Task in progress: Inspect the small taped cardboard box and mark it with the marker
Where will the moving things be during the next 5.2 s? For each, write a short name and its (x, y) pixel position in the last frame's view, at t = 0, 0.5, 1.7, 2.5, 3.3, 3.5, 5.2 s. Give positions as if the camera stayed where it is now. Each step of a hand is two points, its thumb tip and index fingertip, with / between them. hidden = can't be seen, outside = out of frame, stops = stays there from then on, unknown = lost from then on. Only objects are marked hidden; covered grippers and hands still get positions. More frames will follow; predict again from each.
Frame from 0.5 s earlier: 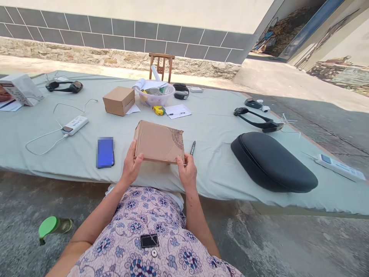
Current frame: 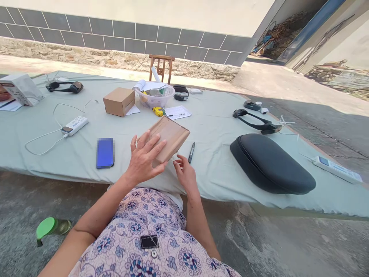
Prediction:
taped cardboard box with black scribbles: (165, 141) (163, 141) (165, 168) (175, 158) (161, 142) (162, 145) (161, 139)
left hand: (165, 161)/(167, 142) (164, 166)/(163, 144) (155, 140)/(162, 135) (163, 168)/(163, 145) (156, 166)/(167, 153) (156, 163)/(164, 149) (150, 161)/(147, 145)
right hand: (174, 160)/(175, 156) (157, 166)/(189, 138) (189, 158)/(186, 146) (203, 152)/(200, 145) (184, 156)/(183, 153) (186, 154)/(185, 151) (161, 162)/(162, 157)

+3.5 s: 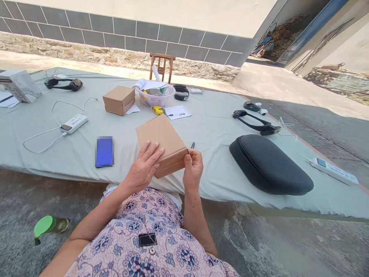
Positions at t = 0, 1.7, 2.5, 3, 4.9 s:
taped cardboard box with black scribbles: (162, 145) (161, 139) (166, 143) (163, 145) (155, 132)
left hand: (156, 163)/(164, 149) (150, 161)/(147, 145) (148, 159)/(154, 149) (145, 156)/(143, 144) (183, 153)/(189, 144)
right hand: (186, 154)/(185, 152) (160, 162)/(162, 157) (154, 166)/(154, 172) (182, 152)/(188, 147) (170, 149)/(172, 141)

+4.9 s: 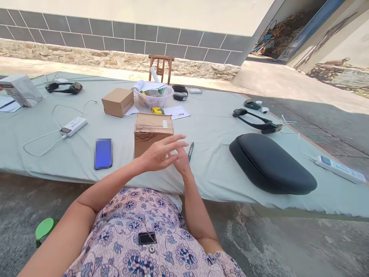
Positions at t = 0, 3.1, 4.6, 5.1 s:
black marker: (191, 152) (164, 156) (181, 154) (181, 154)
smartphone with blue screen: (103, 153) (103, 153) hidden (131, 141)
right hand: (168, 150)/(171, 142) (163, 160)/(161, 155) (191, 157)/(194, 151) (184, 156)/(181, 154)

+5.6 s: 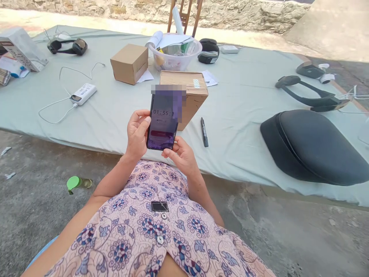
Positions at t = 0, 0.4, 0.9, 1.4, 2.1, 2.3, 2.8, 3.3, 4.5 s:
taped cardboard box with black scribbles: (187, 98) (187, 98) (187, 98) (187, 98) (185, 106) (176, 112) (175, 105) (171, 95) (166, 88)
smartphone with blue screen: (164, 120) (139, 111) (117, 125) stops
left hand: (151, 116)/(149, 116) (127, 110)/(124, 111) (110, 120)/(109, 120) (163, 107)/(151, 81) (155, 116)/(154, 109) (148, 121)/(146, 113) (173, 115)/(172, 101) (167, 113)/(170, 102) (177, 123)/(175, 101)
right hand: (163, 150)/(164, 139) (169, 144)/(168, 133) (191, 131)/(191, 127) (182, 132)/(191, 121) (196, 124)/(203, 115) (187, 123)/(190, 115) (180, 115)/(187, 105) (177, 117)/(183, 105) (179, 120)/(184, 97)

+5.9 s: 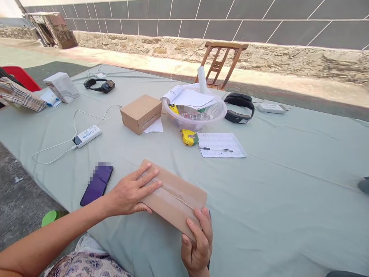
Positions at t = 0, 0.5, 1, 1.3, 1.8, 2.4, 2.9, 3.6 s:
taped cardboard box with black scribbles: (172, 197) (179, 197) (174, 214) (169, 209) (168, 198) (169, 211) (165, 195) (174, 193)
left hand: (152, 214)/(161, 182) (160, 215)/(166, 183) (154, 228)/(164, 195) (151, 216)/(160, 193) (151, 205)/(158, 190) (138, 217)/(147, 193) (137, 201)/(144, 183) (139, 211)/(146, 191)
right hand: (187, 233)/(186, 221) (194, 231)/(195, 220) (189, 254)/(189, 240) (181, 246)/(186, 229) (177, 229)/(195, 217) (188, 266)/(205, 251) (164, 237)/(180, 233) (172, 233)/(178, 223)

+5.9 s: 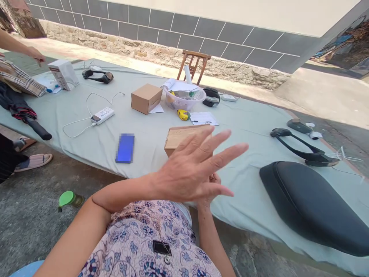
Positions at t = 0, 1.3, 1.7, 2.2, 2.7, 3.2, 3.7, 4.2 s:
taped cardboard box with black scribbles: (182, 141) (185, 151) (184, 150) (185, 149) (183, 151) (184, 149) (183, 148) (183, 146)
left hand: (228, 199)/(223, 157) (166, 149)/(163, 138) (158, 157)/(160, 148) (158, 154)/(158, 150) (165, 159)/(158, 148) (174, 161)/(158, 143) (162, 155)/(158, 144) (160, 154)/(160, 146)

